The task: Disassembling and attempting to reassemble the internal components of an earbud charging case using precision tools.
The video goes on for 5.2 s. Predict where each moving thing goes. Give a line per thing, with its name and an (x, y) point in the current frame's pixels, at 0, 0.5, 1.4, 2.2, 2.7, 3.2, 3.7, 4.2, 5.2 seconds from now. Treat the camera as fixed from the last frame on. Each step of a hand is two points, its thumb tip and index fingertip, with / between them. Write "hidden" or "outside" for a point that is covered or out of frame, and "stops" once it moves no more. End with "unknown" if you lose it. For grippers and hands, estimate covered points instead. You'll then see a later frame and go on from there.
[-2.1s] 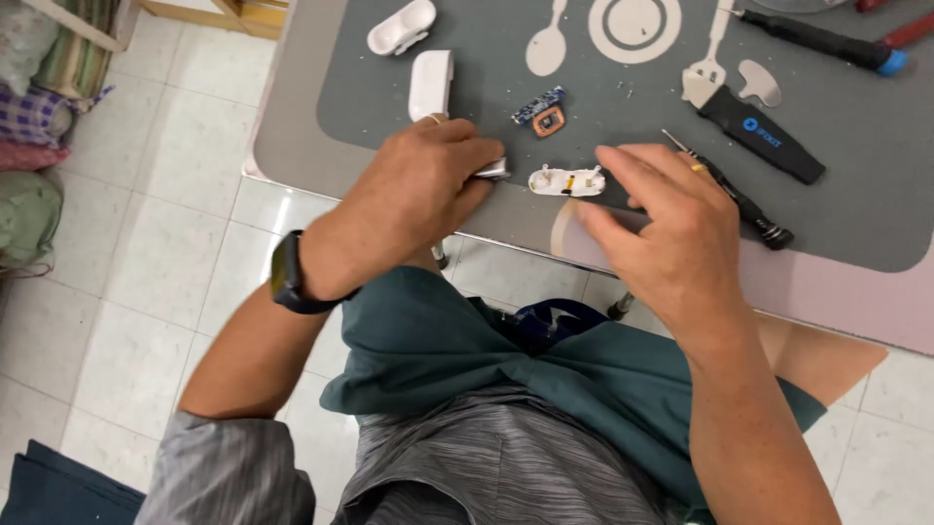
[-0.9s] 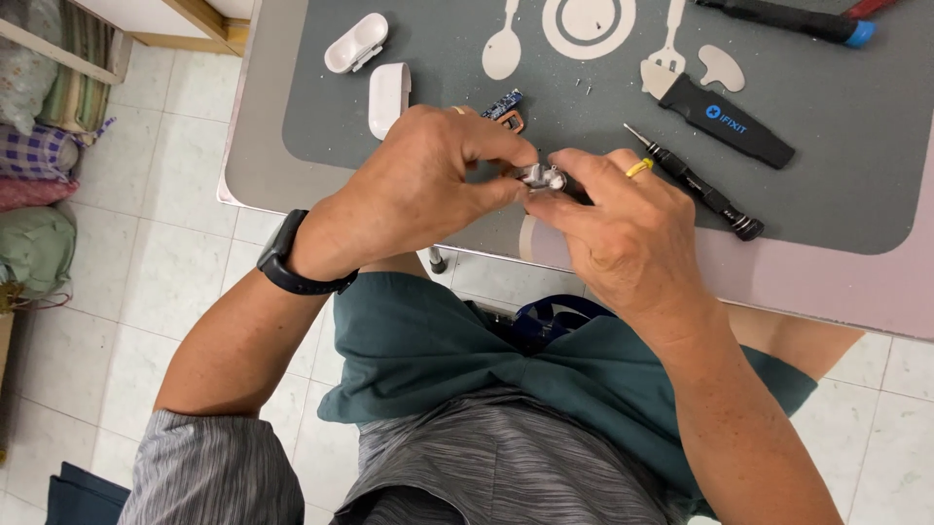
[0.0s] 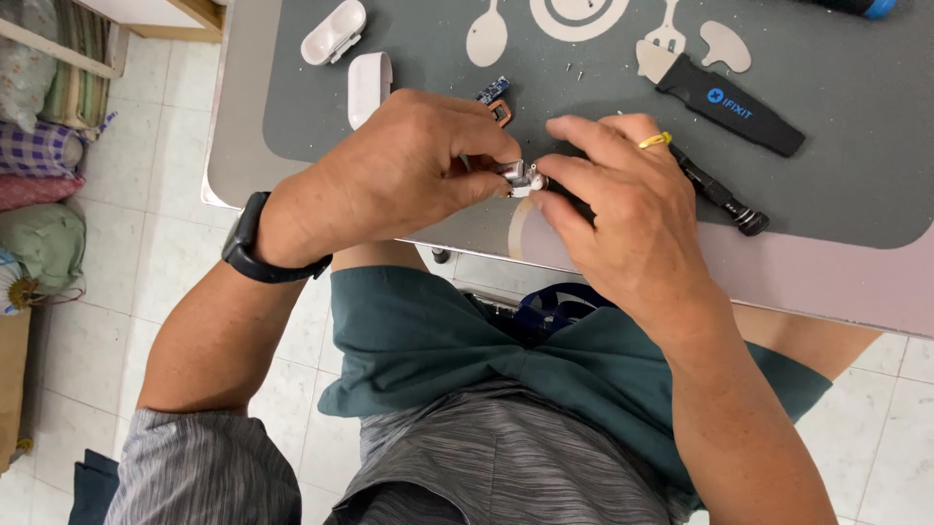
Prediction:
small silver battery with yellow tape: (514, 172) (518, 178) (522, 180) (515, 170) (527, 176) hidden hidden hidden (535, 175)
left hand: (503, 181)/(503, 175) (508, 187)/(517, 180) (505, 184)/(524, 174) (490, 188)/(501, 166) (496, 192)/(509, 148) (506, 199)/(519, 169) (490, 182)/(509, 158) (486, 190)/(503, 149) (510, 196)/(522, 174)
right hand: (541, 183)/(545, 168) (546, 179)/(554, 171) (551, 178)/(553, 168) (549, 169)/(544, 156) (555, 190)/(534, 165) (543, 205)/(539, 167) (542, 195)/(534, 167) (553, 193)/(539, 170) (575, 185)/(558, 147)

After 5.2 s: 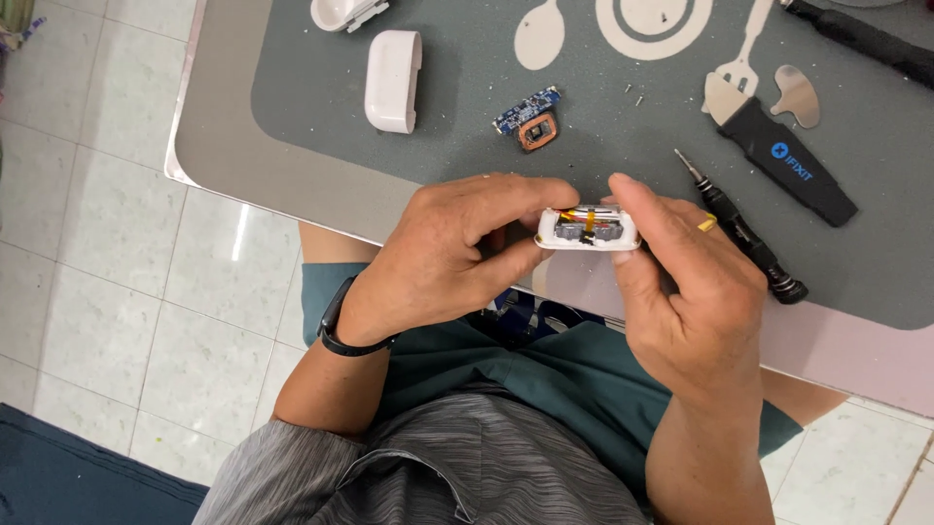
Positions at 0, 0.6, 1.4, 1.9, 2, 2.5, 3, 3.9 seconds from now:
white plastic inner frame of earbud case: (587, 232) (597, 234) (596, 248) (587, 247) (582, 247) (591, 248) stops
small silver battery with yellow tape: (588, 214) (600, 219) (597, 242) (581, 253) (577, 254) (587, 264) (590, 260) (594, 253)
left hand: (555, 234)/(577, 215) (559, 260)/(578, 193) (558, 251)/(580, 187) (558, 248)/(573, 226) (553, 247)/(572, 225) (567, 265)/(590, 208) (559, 260)/(580, 209) (564, 254)/(580, 213)
right hand: (629, 231)/(620, 186) (633, 237)/(623, 192) (601, 258)/(634, 188) (594, 247)/(612, 209) (596, 251)/(613, 217) (587, 259)/(621, 214) (598, 255)/(633, 206) (606, 257)/(638, 195)

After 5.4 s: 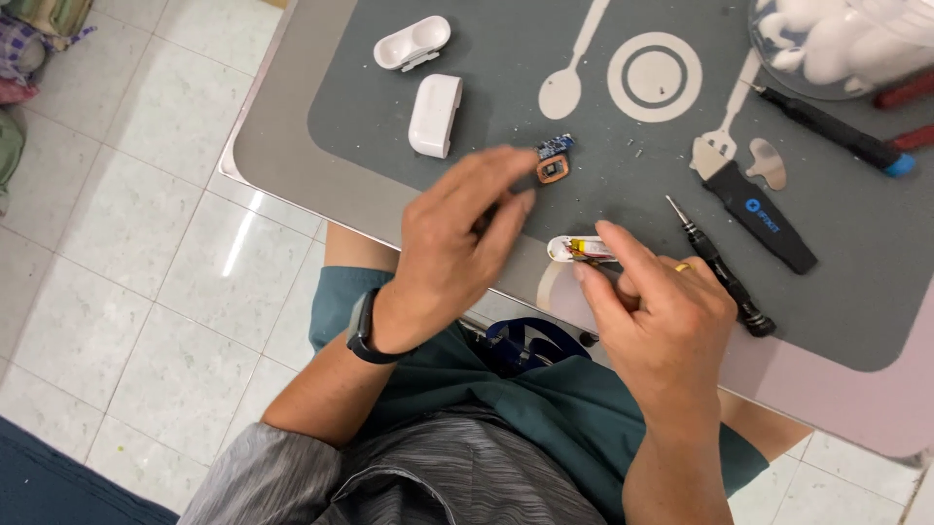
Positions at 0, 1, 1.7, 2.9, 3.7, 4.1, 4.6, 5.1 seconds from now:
white plastic inner frame of earbud case: (581, 251) (587, 231) (587, 231) (587, 231) (587, 231) (587, 231) (592, 231) (579, 230)
blue circuit board with copper coil: (553, 156) (560, 185) (563, 199) (588, 235) (591, 243) (586, 237) (590, 240) (578, 201)
left hand: (524, 192)/(535, 162) (533, 202)/(551, 154) (539, 199)/(550, 186) (552, 226)/(572, 216) (559, 239)/(576, 222) (553, 227)/(568, 210) (556, 234)/(577, 211) (544, 195)/(564, 195)
right hand: (594, 257)/(601, 238) (602, 252)/(620, 232) (596, 250)/(617, 211) (602, 258)/(622, 215) (604, 256)/(618, 220) (606, 254)/(621, 219) (616, 250)/(618, 223) (622, 248)/(628, 217)

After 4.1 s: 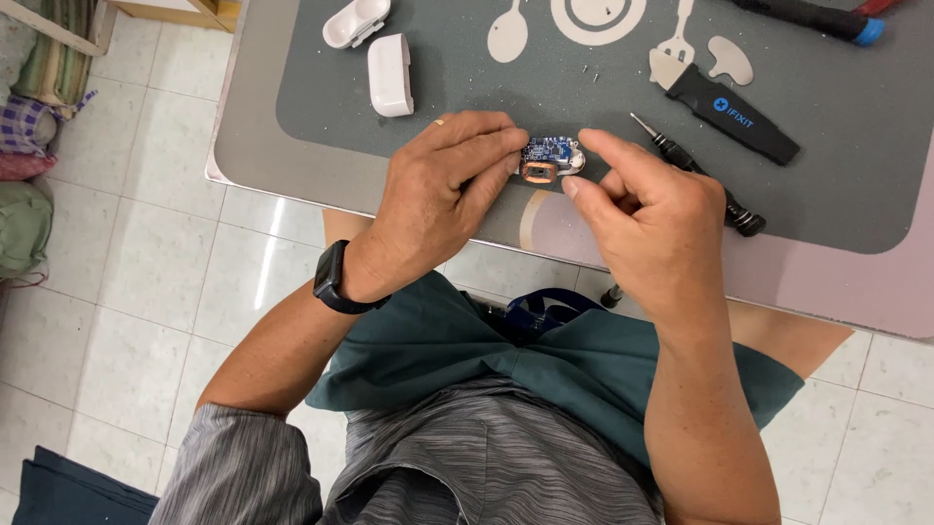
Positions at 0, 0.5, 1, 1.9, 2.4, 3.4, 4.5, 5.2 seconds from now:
white plastic inner frame of earbud case: (563, 165) (562, 163) (547, 162) (547, 162) (542, 158) (530, 162) (524, 172) (525, 175)
small silver battery with yellow tape: (547, 157) (547, 157) (547, 157) (547, 157) (547, 150) (528, 156) hidden hidden
blue circuit board with copper coil: (544, 157) (548, 159) (527, 121) (511, 119) (518, 118) (524, 95) (535, 142) (532, 152)
left hand: (513, 157)/(525, 137) (516, 162)/(532, 136) (494, 123)/(517, 122) (478, 123)/(493, 103) (486, 126)/(501, 109) (490, 105)/(510, 95) (501, 145)/(512, 134) (499, 155)/(519, 144)
right hand: (576, 178)/(582, 138) (584, 172)/(580, 143) (590, 168)/(589, 136) (579, 173)/(581, 144) (576, 174)/(591, 193) (568, 186)/(568, 120) (558, 153)/(543, 124) (562, 146)/(553, 118)

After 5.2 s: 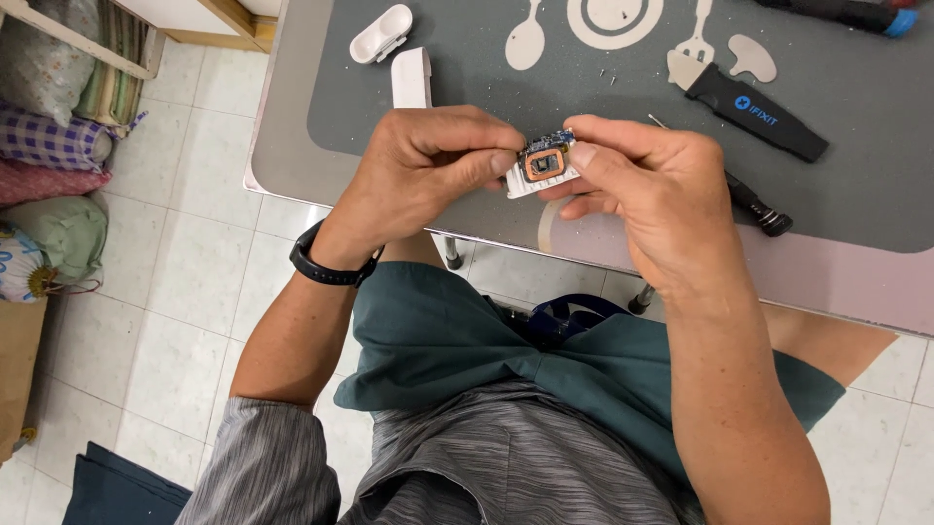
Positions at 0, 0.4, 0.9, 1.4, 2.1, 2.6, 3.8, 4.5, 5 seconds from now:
white plastic inner frame of earbud case: (539, 178) (535, 176) (538, 182) (539, 182) (539, 185) (540, 185) (552, 177) (578, 177) (546, 172)
blue circuit board with copper coil: (544, 155) (544, 157) (546, 159) (548, 155) (541, 161) (546, 158) (560, 153) (566, 175) (555, 191)
left hand: (510, 158)/(530, 147) (535, 192)/(526, 149) (524, 172)/(532, 161) (523, 167)/(532, 167) (514, 163)/(526, 160) (519, 169)/(532, 162) (542, 208)/(545, 170) (550, 199)/(563, 172) (537, 191)/(543, 152)
right hand: (574, 148)/(566, 122) (570, 155)/(559, 127) (567, 155)/(564, 121) (565, 156)/(572, 111) (565, 160)/(577, 107) (567, 158)/(579, 106) (576, 179)/(586, 111) (577, 189)/(586, 118) (583, 189)/(571, 166)

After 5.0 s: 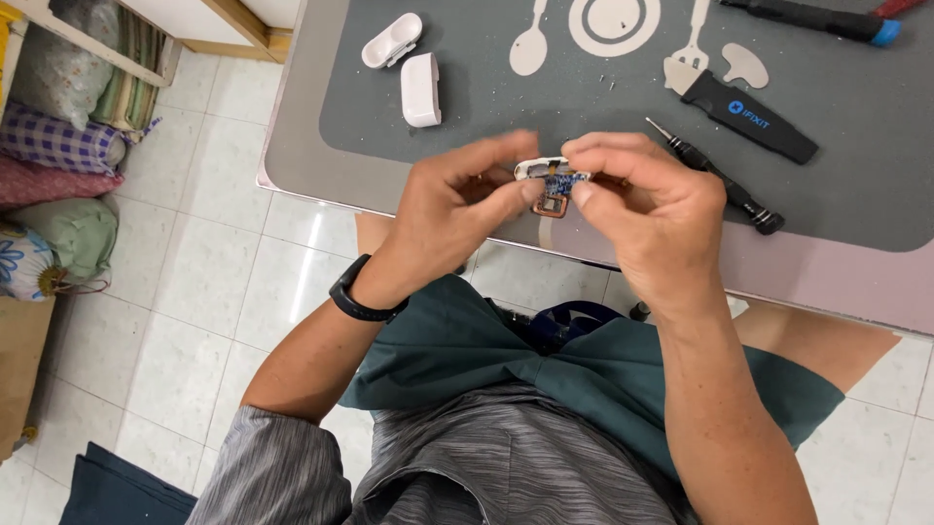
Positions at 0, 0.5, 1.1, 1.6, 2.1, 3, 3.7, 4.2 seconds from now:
white plastic inner frame of earbud case: (546, 169) (544, 172) (538, 172) (545, 175) (541, 175) (531, 187) (537, 193) (540, 195)
blue circuit board with copper coil: (555, 188) (542, 196) (538, 187) (535, 195) (535, 193) (539, 165) (545, 171) (543, 174)
left hand: (537, 188)/(544, 151) (529, 196)/(532, 154) (518, 193)/(531, 159) (528, 203)/(529, 149) (520, 204)/(529, 161) (522, 221)/(531, 146) (526, 204)/(539, 167) (531, 207)/(542, 174)
right hand: (582, 186)/(570, 164) (558, 200)/(559, 153) (557, 197)/(553, 161) (552, 200)/(562, 155) (562, 188)/(559, 162) (555, 148)/(544, 202) (552, 219)/(552, 163) (557, 207)/(554, 166)

